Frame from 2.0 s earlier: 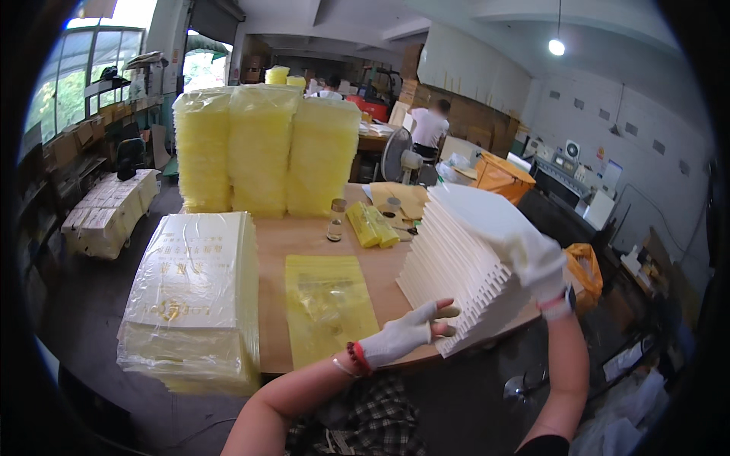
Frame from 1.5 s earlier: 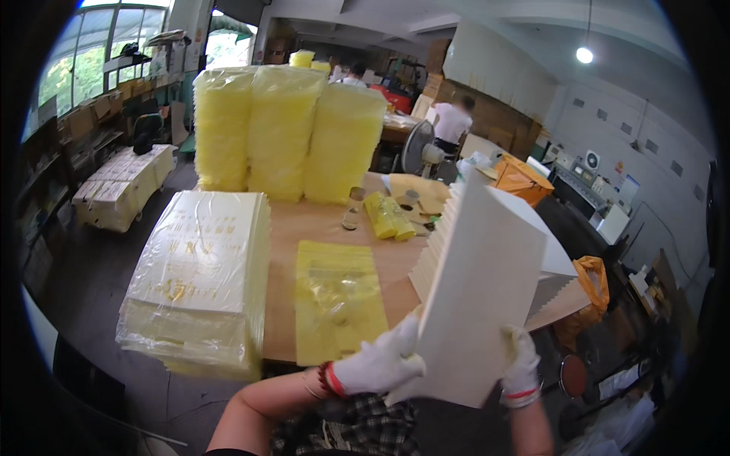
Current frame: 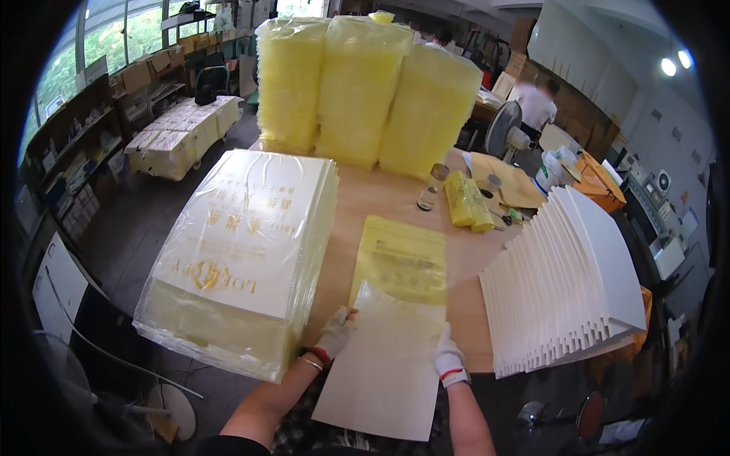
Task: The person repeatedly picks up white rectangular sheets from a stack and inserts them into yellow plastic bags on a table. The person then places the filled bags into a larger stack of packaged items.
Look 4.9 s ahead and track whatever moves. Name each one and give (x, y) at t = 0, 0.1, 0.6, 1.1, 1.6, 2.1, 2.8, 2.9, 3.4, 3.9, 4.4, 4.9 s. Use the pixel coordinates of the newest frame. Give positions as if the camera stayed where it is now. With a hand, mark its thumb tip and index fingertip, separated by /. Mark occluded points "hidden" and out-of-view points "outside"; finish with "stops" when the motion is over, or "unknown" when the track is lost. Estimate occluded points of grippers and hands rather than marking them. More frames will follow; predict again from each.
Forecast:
white rectangular sheet: (382, 367) (379, 386) (380, 384) (388, 336) (296, 217) (254, 219) stops
yellow printed plastic bag: (397, 291) (398, 304) (380, 387) (385, 351) (290, 246) (243, 239) stops
white rectangular sheet: (607, 253) (607, 253) (607, 253) (607, 253) (607, 253) (607, 253) (607, 253) (607, 253) (607, 253) (607, 253) (606, 241) (557, 348)
yellow printed plastic bag: hidden hidden (419, 285) (419, 285) (419, 285) (419, 285) (419, 294) (420, 293) (418, 289) (432, 305) (424, 325) (424, 325)
left hand: (352, 320)/(352, 317) (350, 339)/(347, 339) (319, 434)/(319, 424) (329, 408)/(330, 407) (204, 352)/(215, 358) (249, 361)/(251, 358) (394, 342)/(392, 340) (394, 340)/(391, 338) (412, 304)/(415, 300) (406, 340)/(413, 312) (461, 393)/(477, 373) (520, 397)/(538, 359)
right hand: (436, 347)/(448, 324) (433, 373)/(445, 345) (409, 443)/(417, 420) (433, 424)/(438, 408) (362, 322)/(347, 313) (339, 384)/(331, 378) (399, 373)/(394, 368) (405, 350)/(397, 346) (398, 330)/(407, 322) (490, 377)/(494, 366) (624, 291)/(637, 257) (611, 394)/(615, 380)

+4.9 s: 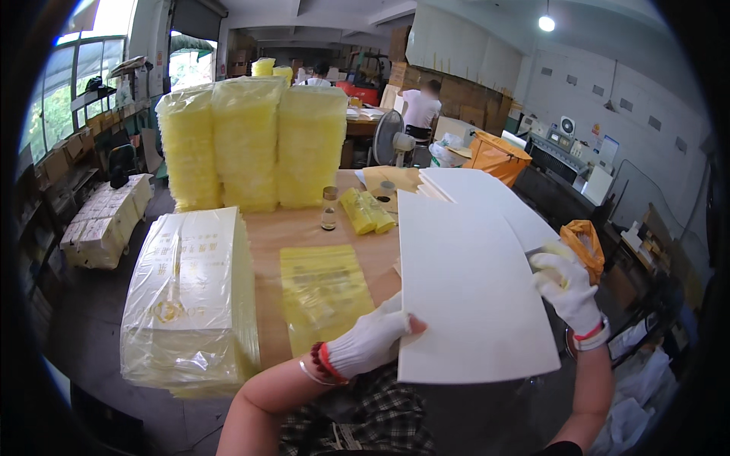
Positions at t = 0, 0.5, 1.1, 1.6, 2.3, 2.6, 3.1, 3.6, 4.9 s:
white rectangular sheet: (470, 291) (460, 304) (382, 351) (347, 363) (331, 378) (326, 342) (240, 271) (189, 265) (189, 265)
yellow printed plastic bag: (326, 299) (326, 299) (340, 312) (328, 301) (329, 378) (327, 356) (241, 293) (187, 285) (187, 285)
yellow printed plastic bag: hidden hidden (304, 269) (304, 269) (304, 269) (304, 269) (304, 269) (304, 269) (317, 278)
left hand: (425, 328)/(436, 298) (381, 366)/(380, 337) (397, 348)/(396, 337) (310, 340)/(308, 332) (312, 447)/(315, 432) (297, 422)/(297, 421) (207, 361)/(217, 366) (193, 391)/(192, 385) (339, 301)/(342, 293)
right hand: (532, 300)/(531, 288) (431, 361)/(442, 346) (396, 369)/(392, 358) (379, 336)/(384, 316) (392, 442)/(383, 435) (397, 414)/(393, 398) (316, 340)/(305, 331) (288, 394)/(279, 393) (335, 329)/(342, 317)

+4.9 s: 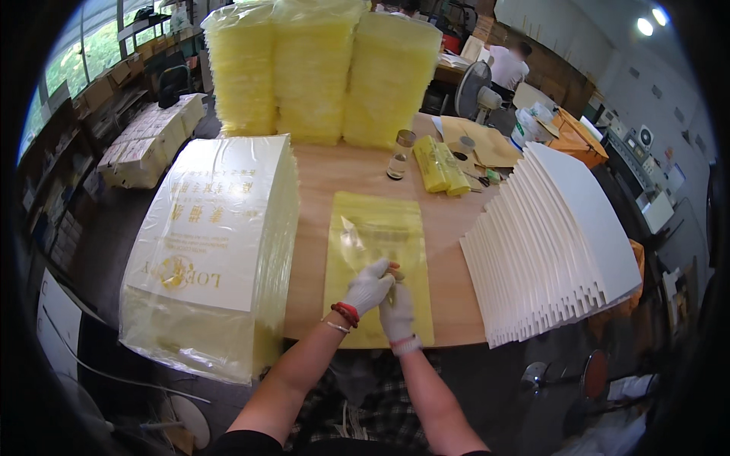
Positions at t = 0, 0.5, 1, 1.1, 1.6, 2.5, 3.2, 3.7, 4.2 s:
white rectangular sheet: (593, 217) (593, 217) (591, 202) (592, 217) (550, 303) (416, 336) (369, 356) (362, 365) (363, 321)
yellow printed plastic bag: (378, 262) (390, 286) (376, 336) (376, 336) (376, 336) (387, 304) (372, 272) (361, 369) (362, 338)
left hand: (390, 275)/(396, 266) (387, 311)/(389, 287) (483, 374)/(496, 354) (531, 363)/(546, 348) (464, 407)/(482, 351) (434, 352)/(444, 336) (327, 314)/(322, 301) (309, 429)/(312, 420) (317, 398)/(318, 397)
right hand: (376, 303)/(387, 291) (483, 345)/(497, 322) (632, 258)/(633, 258) (631, 309)/(633, 299) (568, 363)/(551, 353) (428, 360)/(432, 349) (418, 331)/(426, 304) (405, 426)/(407, 404) (435, 392)/(431, 384)

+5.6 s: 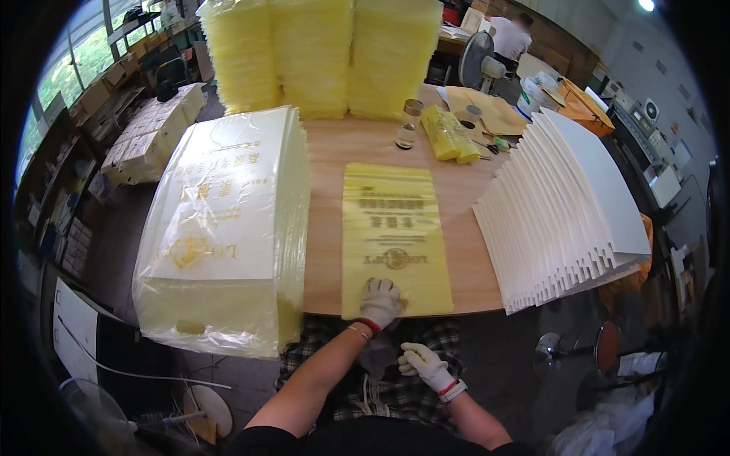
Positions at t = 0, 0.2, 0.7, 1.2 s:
yellow printed plastic bag: (395, 237) (411, 232) (421, 223) (429, 245)
left hand: (400, 301)/(395, 292) (399, 294)/(394, 291) (383, 237)/(382, 238) (411, 269)/(414, 248)
right hand: (408, 353)/(402, 346) (410, 343)/(404, 336) (426, 294)/(438, 286) (404, 306)/(405, 285)

